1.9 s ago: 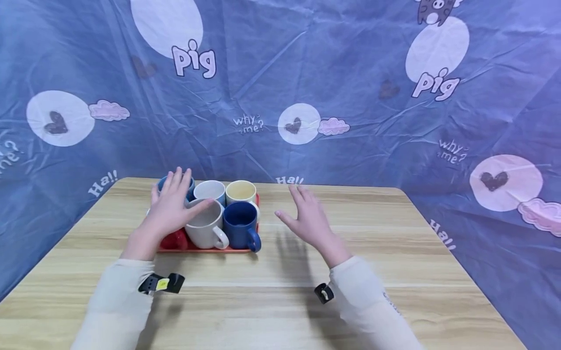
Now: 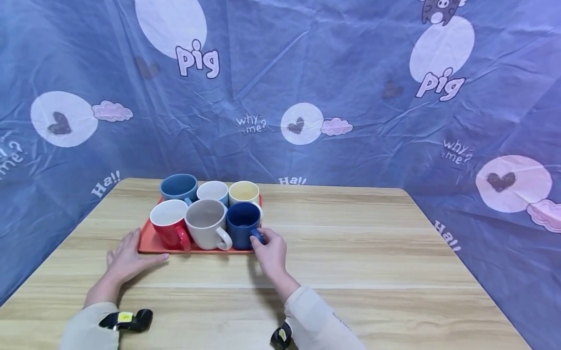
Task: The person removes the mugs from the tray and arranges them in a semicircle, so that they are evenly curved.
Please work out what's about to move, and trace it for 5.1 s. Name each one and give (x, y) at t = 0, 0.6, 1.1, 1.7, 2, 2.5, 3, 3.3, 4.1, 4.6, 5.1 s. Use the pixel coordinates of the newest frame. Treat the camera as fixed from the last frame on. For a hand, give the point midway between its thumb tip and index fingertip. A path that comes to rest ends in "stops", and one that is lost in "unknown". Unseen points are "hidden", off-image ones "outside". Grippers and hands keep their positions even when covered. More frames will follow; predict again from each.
navy blue mug: (244, 226) (244, 226) (244, 226) (244, 226) (244, 226) (244, 226) (245, 224) (251, 220) (287, 204) (322, 201) (342, 201)
right hand: (257, 235) (256, 235) (256, 236) (256, 236) (257, 235) (258, 235) (261, 232) (268, 229) (305, 213) (340, 208) (360, 207)

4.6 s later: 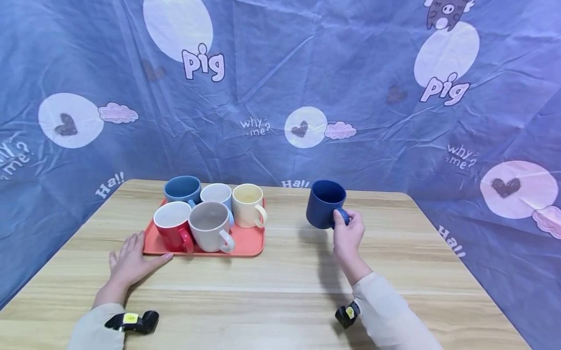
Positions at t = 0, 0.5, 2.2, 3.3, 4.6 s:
navy blue mug: (326, 204) (346, 205) (359, 202) stops
right hand: (344, 212) (364, 211) (377, 205) (374, 208) (378, 192)

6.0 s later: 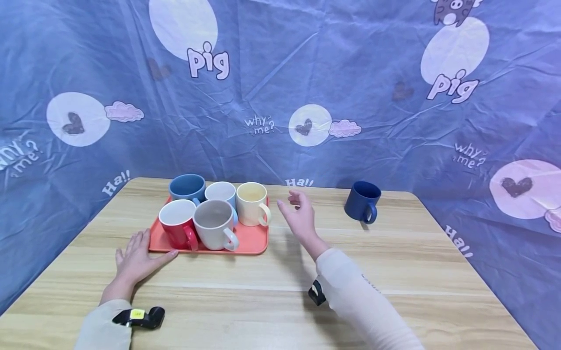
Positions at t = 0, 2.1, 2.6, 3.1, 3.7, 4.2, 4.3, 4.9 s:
large gray mug: (215, 225) (214, 224) (214, 225) (213, 224) (214, 224) (215, 226) (216, 225) (239, 212)
right hand: (289, 197) (228, 234) (228, 234) (228, 234) (229, 233) (233, 232) (234, 231) (259, 219)

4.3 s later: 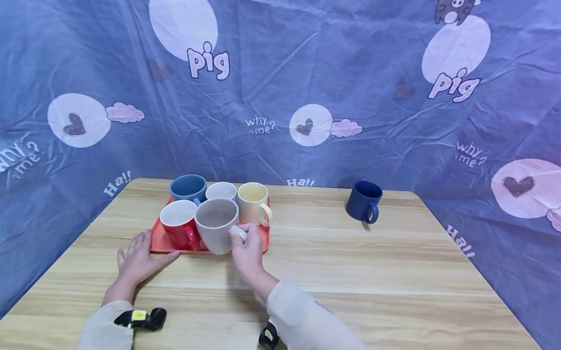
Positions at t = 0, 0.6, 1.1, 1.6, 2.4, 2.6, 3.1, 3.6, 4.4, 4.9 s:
large gray mug: (217, 226) (240, 213) (271, 195) (307, 191) (331, 198) (333, 199) (337, 201) stops
right hand: (236, 232) (261, 220) (292, 202) (328, 197) (349, 203) (351, 204) stops

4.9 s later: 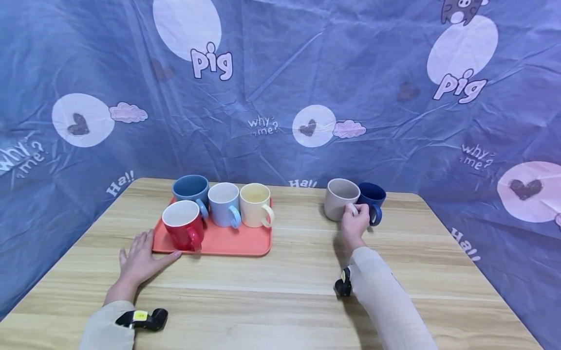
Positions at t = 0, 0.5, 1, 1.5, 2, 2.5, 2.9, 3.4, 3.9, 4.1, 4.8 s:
right hand: (357, 208) (358, 207) (359, 207) (361, 206) (343, 192) (300, 185) (255, 198) (213, 220) (197, 234) stops

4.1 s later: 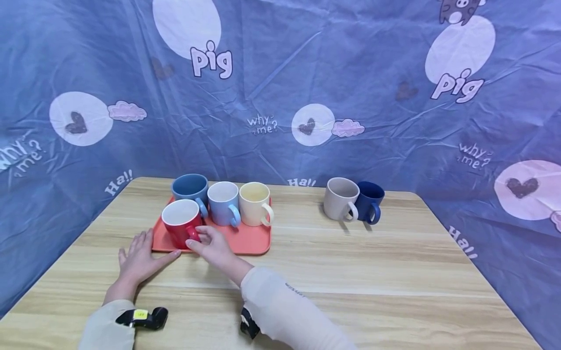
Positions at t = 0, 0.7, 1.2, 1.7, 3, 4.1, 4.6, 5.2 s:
red mug with white interior: (182, 224) (183, 224) (183, 224) (185, 224) (222, 202) (291, 175) (324, 162) (367, 156)
right hand: (193, 236) (194, 233) (196, 233) (198, 232) (245, 209) (317, 182) (349, 169) (392, 163)

